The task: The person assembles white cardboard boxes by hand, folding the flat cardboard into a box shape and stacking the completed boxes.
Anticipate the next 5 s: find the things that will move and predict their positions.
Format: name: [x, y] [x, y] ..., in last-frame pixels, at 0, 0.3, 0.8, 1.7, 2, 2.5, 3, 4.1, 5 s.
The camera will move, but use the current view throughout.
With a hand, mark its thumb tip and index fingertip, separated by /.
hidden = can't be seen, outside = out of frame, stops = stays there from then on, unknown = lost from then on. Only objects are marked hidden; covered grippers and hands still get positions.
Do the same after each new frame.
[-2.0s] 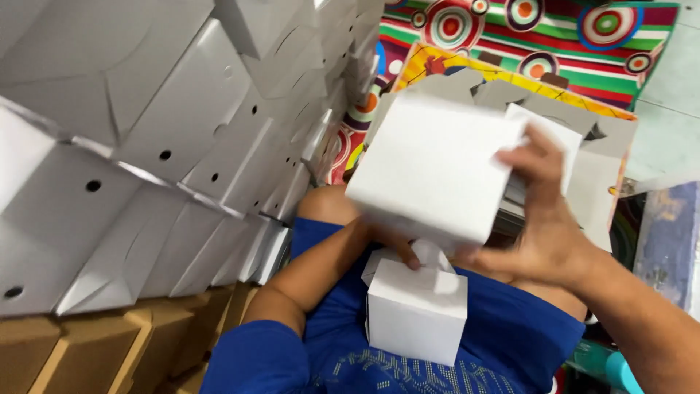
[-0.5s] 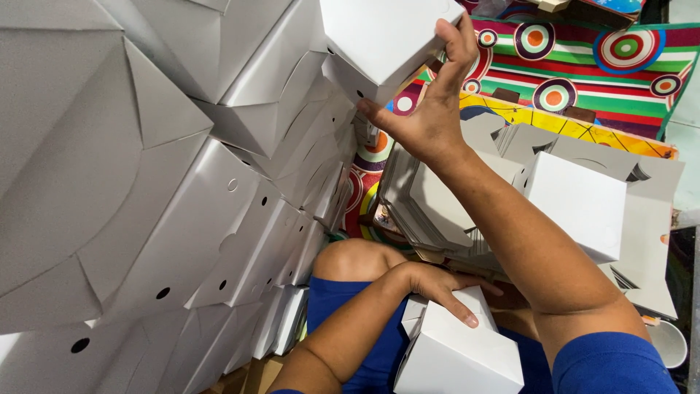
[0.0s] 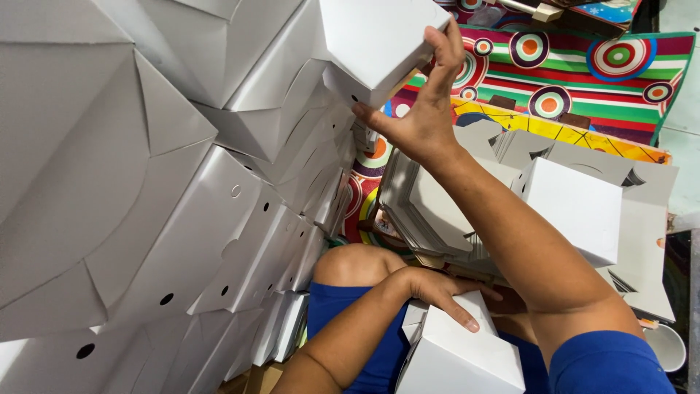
white cardboard box: [383, 49] [392, 49] [400, 25] [359, 32] [359, 42] [356, 42] [352, 46] outside outside
white cardboard box: [459, 355] [459, 352] [459, 350] [463, 353] [463, 354] [463, 354] [464, 355] [455, 364] [525, 331]
white cardboard box: [415, 322] [415, 322] [415, 322] [415, 322] [415, 322] [415, 322] [415, 322] [415, 322] [436, 350]
left hand: [473, 326]/[498, 297] [472, 325]/[498, 296] [472, 323]/[496, 295] [477, 325]/[499, 299] [477, 326]/[500, 300] [476, 328]/[499, 300] [477, 329]/[499, 300] [468, 325]/[493, 302] [454, 318]/[474, 304]
right hand: [352, 109]/[427, 33] [405, 95]/[465, 34] [445, 33]/[409, 20] [365, 58]/[412, 1] [351, 74]/[409, 7] [333, 86]/[386, 13] [326, 84]/[376, 11] [410, 200]/[405, 161] [573, 316]/[528, 303]

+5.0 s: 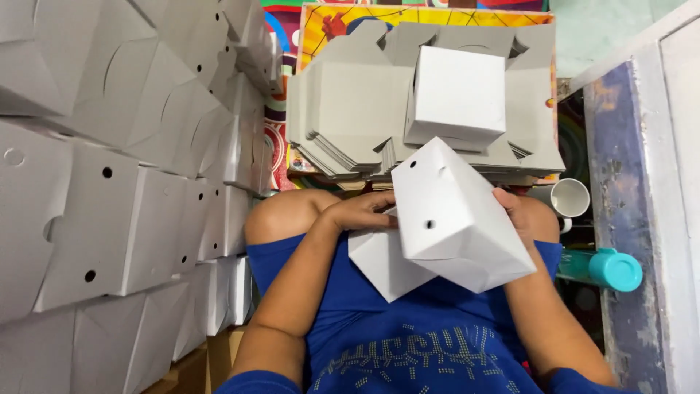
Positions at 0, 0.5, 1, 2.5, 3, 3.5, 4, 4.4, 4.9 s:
white cardboard box: [459, 217] [444, 228] [424, 188] outside outside outside outside outside outside
white cardboard box: [385, 258] [420, 246] stops
left hand: [403, 227]/[418, 209] [350, 187]/[419, 195] [371, 181]/[408, 159] [353, 165]/[388, 127] [360, 171]/[399, 133] [365, 173]/[401, 136] [377, 174]/[407, 136] stops
right hand: [495, 190]/[458, 192] [482, 188]/[452, 191] [455, 141]/[480, 83] outside unknown

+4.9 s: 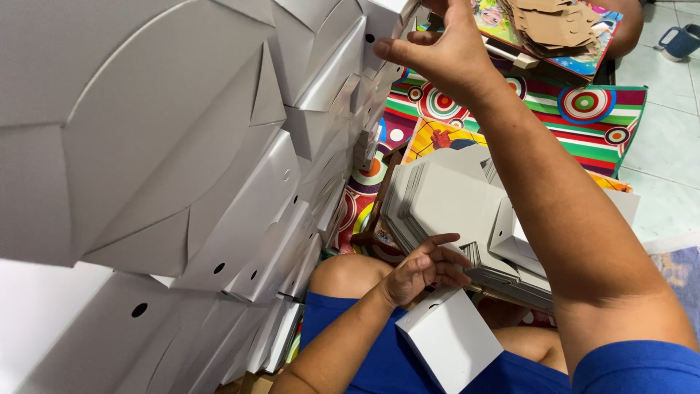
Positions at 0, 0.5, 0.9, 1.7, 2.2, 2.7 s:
white cardboard box: [387, 27] [386, 38] outside stops
white cardboard box: [448, 339] [448, 339] [448, 339] [430, 332] [496, 315] [485, 285]
left hand: [428, 262]/[459, 237] [427, 262]/[459, 238] [426, 265]/[458, 249] [434, 277]/[457, 272] [402, 244]/[446, 232] [425, 274]/[449, 248]
right hand: [380, 43]/outside [372, 62]/outside [387, 74]/outside [455, 354]/[458, 333] [506, 342]/[526, 306] [498, 347]/[545, 327]

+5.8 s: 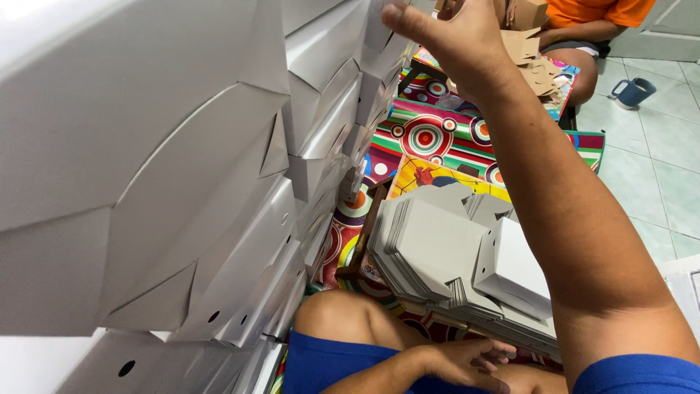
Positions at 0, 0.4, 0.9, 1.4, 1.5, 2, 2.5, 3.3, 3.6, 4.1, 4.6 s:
left hand: [503, 386]/[514, 351] [501, 388]/[512, 351] [499, 389]/[511, 352] [498, 389]/[510, 350] [498, 389]/[510, 352] [493, 393]/[503, 374] [403, 242]/[395, 205] [399, 176]/[381, 145] [394, 165]/[372, 134] [396, 178]/[378, 147] [391, 225]/[385, 200]
right hand: [387, 18]/outside [391, 41]/outside [419, 47]/[439, 9] [460, 120]/[474, 85] [434, 135]/[435, 117] [354, 171]/[374, 137] [330, 170]/[368, 134] [353, 159]/[362, 140] [349, 163]/[360, 146] [344, 169]/[363, 147] [388, 225]/[402, 179]

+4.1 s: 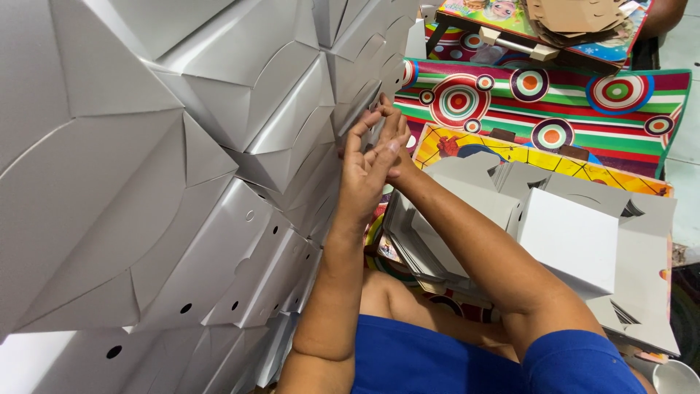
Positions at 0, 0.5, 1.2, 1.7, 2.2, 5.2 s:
white cardboard box: [567, 241] [567, 241] [567, 241] [567, 241] [608, 217] hidden
left hand: [395, 144]/[378, 112] [401, 196]/[396, 169] [520, 361]/[515, 361] [523, 372]/[523, 380] [520, 371]/[550, 358] [457, 252]/[457, 209]
right hand: [360, 140]/[377, 114] [403, 196]/[418, 144] [621, 288]/[654, 272] [506, 232]/[561, 214] [675, 260]/[640, 210] outside

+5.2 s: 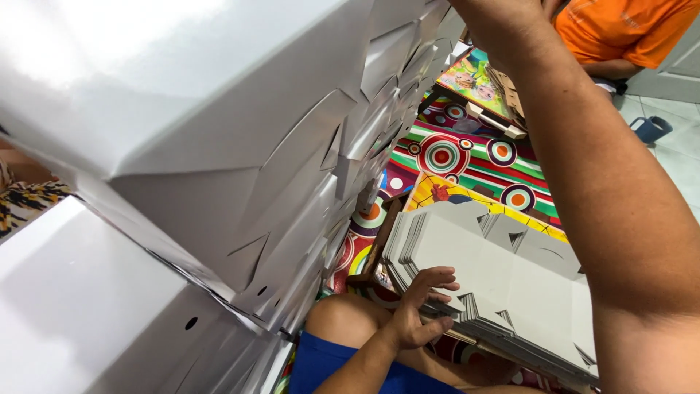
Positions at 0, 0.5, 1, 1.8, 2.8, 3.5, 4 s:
small yellow cartoon-print table: [498, 268] [498, 268] [498, 268] [537, 301] [515, 289] [533, 293] [545, 303]
left hand: [450, 319]/[453, 276] [450, 321]/[455, 279] [437, 308]/[440, 280] [405, 279]/[384, 260] [358, 259]/[356, 246] [484, 330]/[493, 319] [544, 392]/[550, 365]

